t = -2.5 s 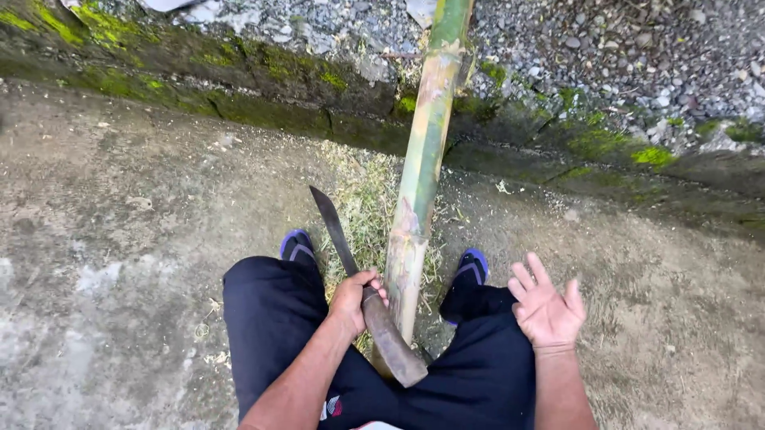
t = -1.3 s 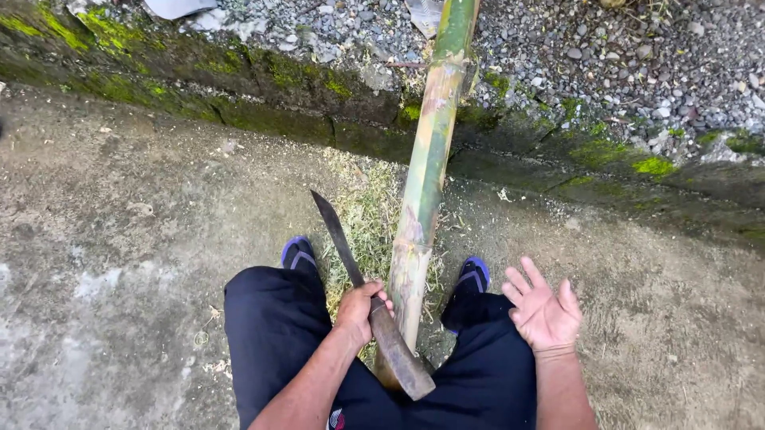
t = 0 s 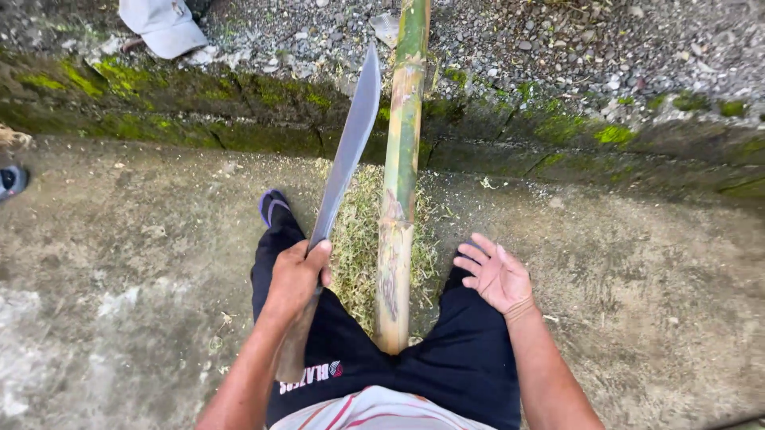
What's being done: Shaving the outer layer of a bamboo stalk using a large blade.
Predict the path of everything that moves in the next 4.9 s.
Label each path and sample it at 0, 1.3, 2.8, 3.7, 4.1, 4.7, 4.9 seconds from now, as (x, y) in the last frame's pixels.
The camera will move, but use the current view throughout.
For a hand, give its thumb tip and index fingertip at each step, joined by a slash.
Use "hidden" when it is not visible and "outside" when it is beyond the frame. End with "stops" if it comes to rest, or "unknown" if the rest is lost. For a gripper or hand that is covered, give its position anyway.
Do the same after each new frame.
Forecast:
machete with wooden handle: (324, 229) (397, 183) (374, 96) (374, 79) (373, 85) (359, 164) (358, 187)
left hand: (327, 241)/(329, 261) (397, 186)/(386, 192) (368, 92)/(353, 99) (371, 78)/(357, 76) (368, 82)/(356, 84) (360, 161)/(344, 166) (359, 183)/(340, 194)
right hand: (502, 247)/(473, 237) (410, 171)/(386, 168) (426, 104)/(439, 100) (431, 84)/(437, 70) (426, 91)/(437, 71) (417, 167)/(434, 161) (415, 190)/(433, 190)

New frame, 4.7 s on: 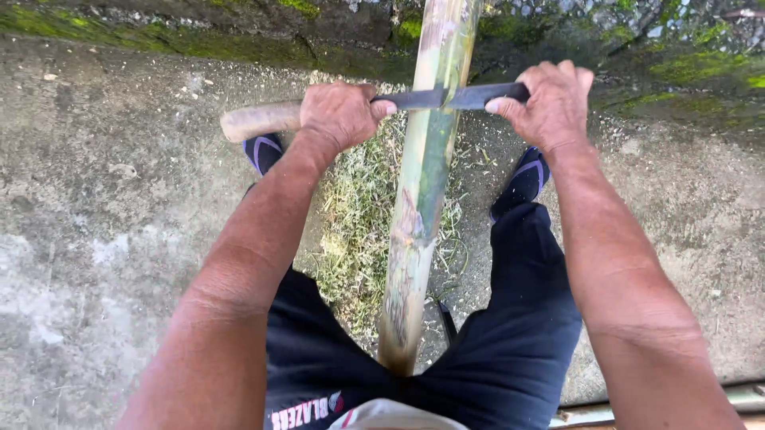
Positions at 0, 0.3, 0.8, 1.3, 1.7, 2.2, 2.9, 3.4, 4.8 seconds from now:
machete with wooden handle: (394, 102) (390, 142) (383, 204) (375, 207) (391, 46) outside (370, 118) (361, 224) (393, 155)
left hand: (396, 106)/(370, 103) (394, 147)/(362, 151) (382, 212)/(360, 210) (375, 209)/(357, 205) (387, 39)/(355, 60) outside (373, 117)/(348, 128) (366, 228)/(343, 225) (394, 162)/(365, 163)
right hand: (487, 111)/(516, 97) (478, 153)/(504, 147) (471, 210)/(496, 184) (463, 211)/(491, 194) (482, 49)/(523, 33) unknown

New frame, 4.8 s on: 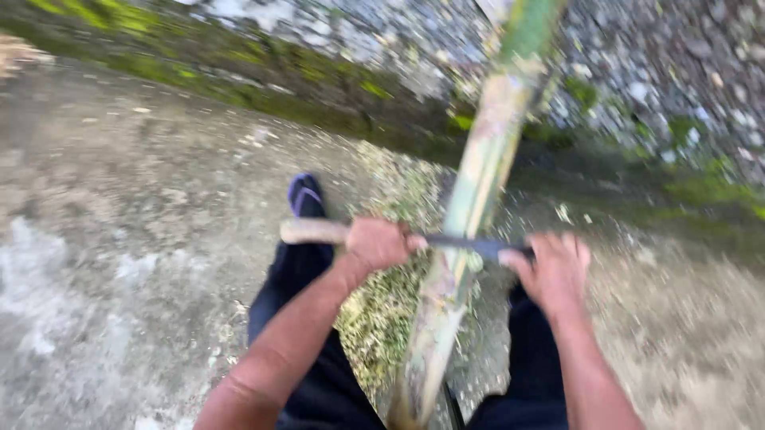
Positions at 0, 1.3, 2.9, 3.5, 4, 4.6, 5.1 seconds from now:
machete with wooden handle: (424, 240) (448, 50) (452, 54) (403, 234) (439, 85) (435, 114) (412, 175)
left hand: (427, 249)/(397, 242) (446, 54)/(425, 53) (450, 59)/(417, 70) (401, 227)/(373, 239) (437, 79)/(410, 92) (428, 102)/(397, 120) (408, 166)/(380, 184)
right hand: (502, 256)/(527, 241) (531, 40)/(557, 21) (536, 55)/(552, 27) (474, 246)/(506, 237) (532, 75)/(555, 61) (516, 116)/(546, 103) (486, 174)/(520, 160)

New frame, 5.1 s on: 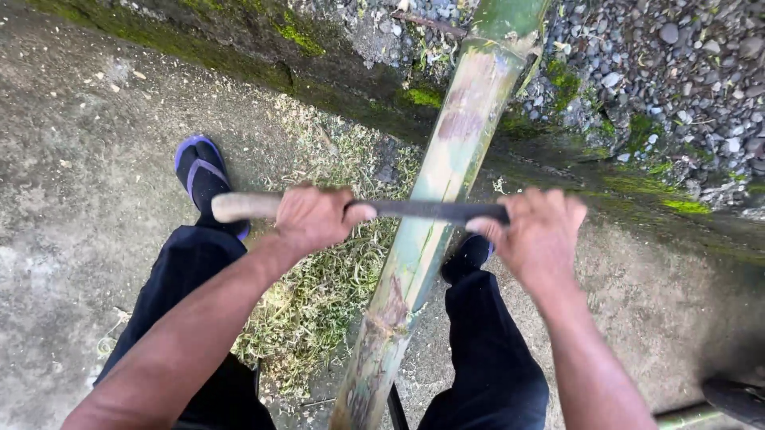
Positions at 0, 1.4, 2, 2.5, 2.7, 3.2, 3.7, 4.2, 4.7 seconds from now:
machete with wooden handle: (380, 208) (394, 171) (380, 252) (374, 276) (373, 283) (389, 223) (380, 310) (381, 322) (394, 299)
left hand: (375, 197)/(338, 210) (389, 184)/(349, 192) (373, 266)/(336, 266) (368, 275)/(330, 267) (357, 264)/(328, 254) (371, 219)/(340, 221) (371, 303)/(337, 297) (382, 320)/(342, 316) (394, 312)/(352, 309)
right hand: (472, 219)/(510, 199) (489, 206)/(522, 196) (464, 283)/(496, 270) (456, 305)/(483, 294) (461, 295)/(487, 282) (472, 248)/(504, 239) (463, 327)/(490, 303) (465, 328)/(483, 303) (473, 318)/(492, 306)

